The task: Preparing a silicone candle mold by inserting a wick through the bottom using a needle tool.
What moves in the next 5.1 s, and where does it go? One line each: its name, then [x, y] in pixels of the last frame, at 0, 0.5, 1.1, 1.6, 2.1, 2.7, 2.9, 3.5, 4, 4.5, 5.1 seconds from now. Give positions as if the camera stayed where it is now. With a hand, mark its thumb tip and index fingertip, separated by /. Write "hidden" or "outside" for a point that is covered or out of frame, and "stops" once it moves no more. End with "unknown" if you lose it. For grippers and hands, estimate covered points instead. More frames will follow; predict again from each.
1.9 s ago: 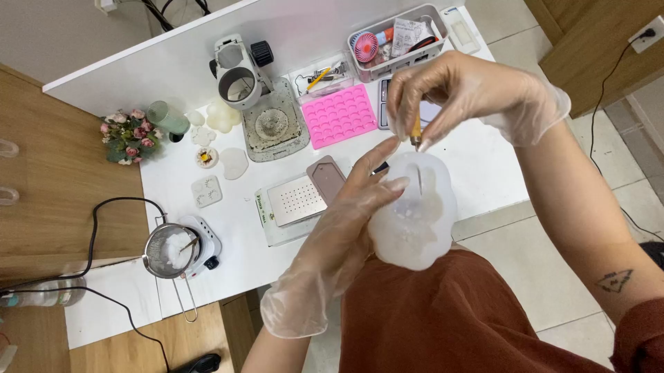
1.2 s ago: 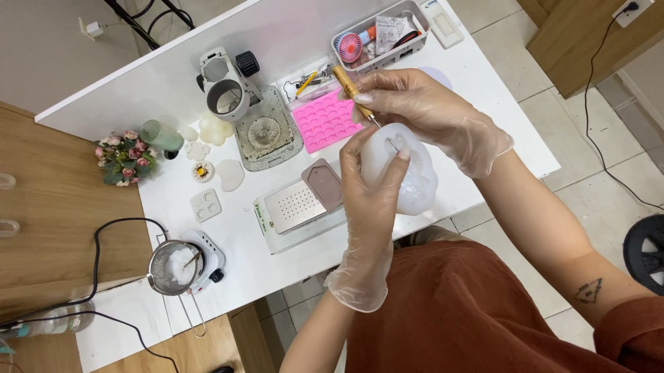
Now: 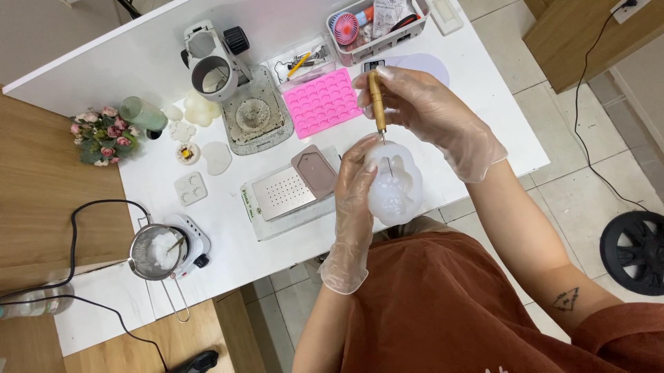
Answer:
translucent white silicone candle mold: [394, 184] [395, 185] [400, 185] [402, 191] [407, 191] [395, 197] [394, 197] [385, 196] [391, 199] [395, 197] [393, 203]
wooden-handled needle tool: [381, 122] [383, 129] [391, 128] [388, 144] [396, 143] [383, 153] [383, 152] [373, 147] [376, 144] [379, 143] [384, 150]
left hand: [375, 163]/[376, 140] [373, 162]/[379, 147] [376, 160]/[381, 146] [374, 163]/[380, 148] [377, 163]/[390, 150] [378, 187]/[378, 159] [382, 189]/[379, 159] [375, 197]/[371, 163] [380, 200]/[375, 167] [395, 182]/[375, 165] [395, 181]/[376, 169]
right hand: [381, 69]/[358, 88] [377, 80]/[373, 109] [388, 91]/[391, 106] [378, 113]/[385, 125] [386, 92]/[374, 125] [389, 109]/[373, 134] [374, 122]/[371, 151] [369, 117]/[364, 142] [370, 111]/[369, 139] [372, 117]/[372, 142] [377, 130]/[382, 146]

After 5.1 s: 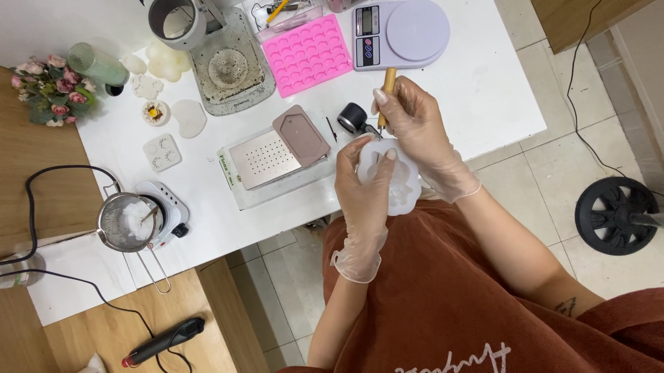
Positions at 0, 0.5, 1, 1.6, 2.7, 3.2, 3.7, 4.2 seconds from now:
translucent white silicone candle mold: [390, 177] [389, 193] [335, 148] [338, 126] [336, 129] [329, 143] [329, 145] [332, 149]
wooden-handled needle tool: [383, 117] [408, 134] [392, 159] [394, 143] [403, 136] [395, 150] [396, 149] [400, 153]
left hand: [393, 153]/[373, 138] [404, 177]/[392, 151] [280, 151]/[297, 127] [370, 151]/[301, 119] [371, 158]/[302, 119] [369, 153]/[292, 123] [372, 156]/[282, 127] [370, 157]/[327, 125]
right hand: [376, 93]/[381, 112] [405, 126]/[406, 90] [390, 161]/[398, 151] [385, 145]/[398, 138] [394, 146]/[393, 140] [384, 158]/[391, 151] [385, 154]/[397, 146] [392, 160]/[391, 155]

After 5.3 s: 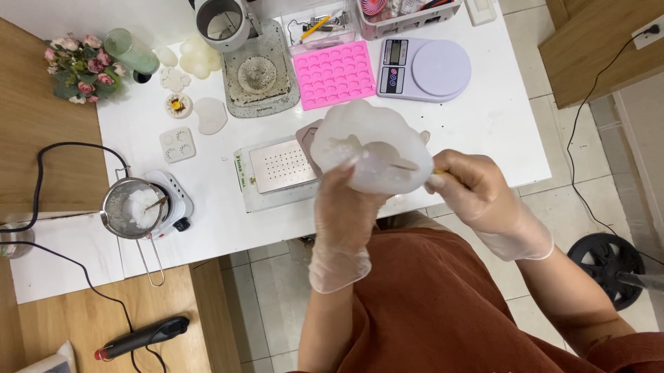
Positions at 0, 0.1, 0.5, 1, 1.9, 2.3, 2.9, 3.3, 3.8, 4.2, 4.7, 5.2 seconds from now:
translucent white silicone candle mold: [370, 148] [392, 155] [360, 145] [368, 135] [333, 145] [348, 141] [325, 149] [325, 143] [359, 123] [372, 121] [391, 116] [386, 132]
wooden-handled needle tool: [437, 171] [462, 158] [414, 164] [390, 184] [384, 181] [385, 193] [378, 190] [387, 177] [414, 127] [444, 157] [506, 195] [652, 273]
left hand: [360, 165]/[355, 124] [315, 168]/[349, 124] [360, 176]/[321, 106] [343, 123]/[347, 89] [301, 138]/[305, 102] [321, 128]/[337, 103] [294, 147]/[283, 100] [290, 144]/[306, 106] [335, 109]/[359, 97] [340, 105]/[364, 96] [349, 92]/[382, 84] [334, 109]/[391, 93]
right hand: [431, 181]/[429, 191] [452, 164]/[439, 167] [413, 176]/[408, 179] [396, 186]/[389, 187] [387, 187]/[382, 204] [389, 201]/[393, 196] [377, 202]/[385, 195] [383, 188]/[391, 186] [432, 143]/[440, 121] [463, 182]/[476, 167] [538, 226]/[546, 197] outside/[621, 263]

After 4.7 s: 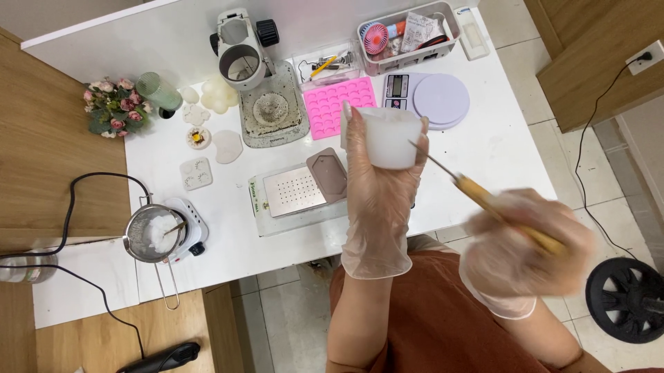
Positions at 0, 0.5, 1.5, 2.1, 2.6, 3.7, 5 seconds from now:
translucent white silicone candle mold: [384, 137] [378, 149] [292, 222] hidden hidden [356, 196] [417, 187]
wooden-handled needle tool: [480, 196] [594, 248] [420, 111] [351, 66] [334, 76] [325, 56] [325, 56]
short white candle wick: [406, 175] [406, 175] [406, 175] [406, 175] [406, 175] [420, 130] [522, 189]
left hand: [345, 117]/[376, 110] [331, 130]/[382, 116] [286, 227]/[281, 204] unknown
right hand: [512, 222]/[520, 199] [648, 291]/[595, 258] [429, 111]/[424, 109] [357, 69]/[356, 63] [341, 77]/[338, 71] [426, 136]/[422, 136] [519, 192]/[525, 183]

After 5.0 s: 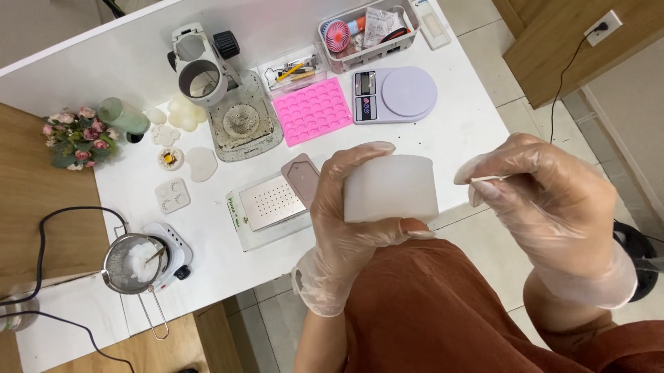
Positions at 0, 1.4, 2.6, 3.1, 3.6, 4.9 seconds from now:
translucent white silicone candle mold: [390, 190] [286, 101] [357, 60] [349, 69] [340, 71] [316, 75]
short white candle wick: [485, 179] [348, 104] [415, 97] [423, 90] [395, 101] [388, 104]
left hand: [427, 233]/[379, 154] [236, 113]/[209, 86] [321, 72]/[303, 32] [324, 81]/[285, 39] [318, 82]/[273, 43] [327, 86]/[225, 55]
right hand: [483, 182]/[488, 173] [360, 113]/[336, 85] [438, 115]/[446, 81] [436, 99]/[451, 77] [407, 112]/[428, 88] [405, 109]/[427, 91]

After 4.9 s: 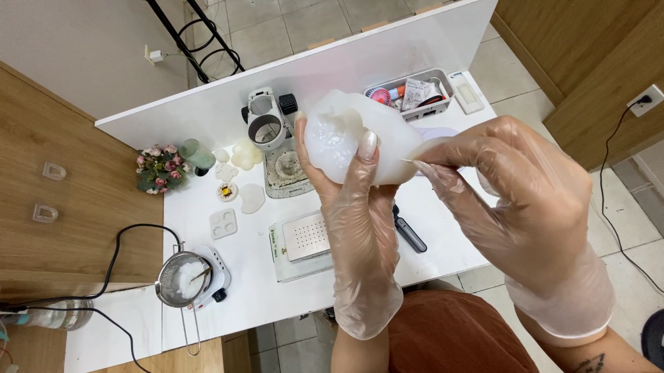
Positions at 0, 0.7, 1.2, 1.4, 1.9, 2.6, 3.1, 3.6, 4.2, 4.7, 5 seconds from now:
translucent white silicone candle mold: [361, 138] [360, 139] [357, 139] [355, 141] [354, 142] [355, 145] [355, 144] [341, 148] [353, 146] stops
left hand: [368, 146]/[298, 121] [367, 147]/[301, 125] [369, 148]/[296, 125] [371, 146]/[292, 126] [370, 152]/[291, 133] [384, 149]/[294, 127] [391, 152]/[294, 124] [382, 151]/[287, 128] [363, 145]/[290, 133] [387, 154]/[292, 134] [394, 157]/[288, 135]
right hand: [424, 165]/[439, 153] [417, 162]/[434, 149] [419, 162]/[432, 152] [415, 163]/[433, 157] [418, 164]/[427, 152] [424, 171]/[433, 160] [419, 171]/[431, 159] [409, 172]/[422, 152] [417, 175]/[428, 161] stops

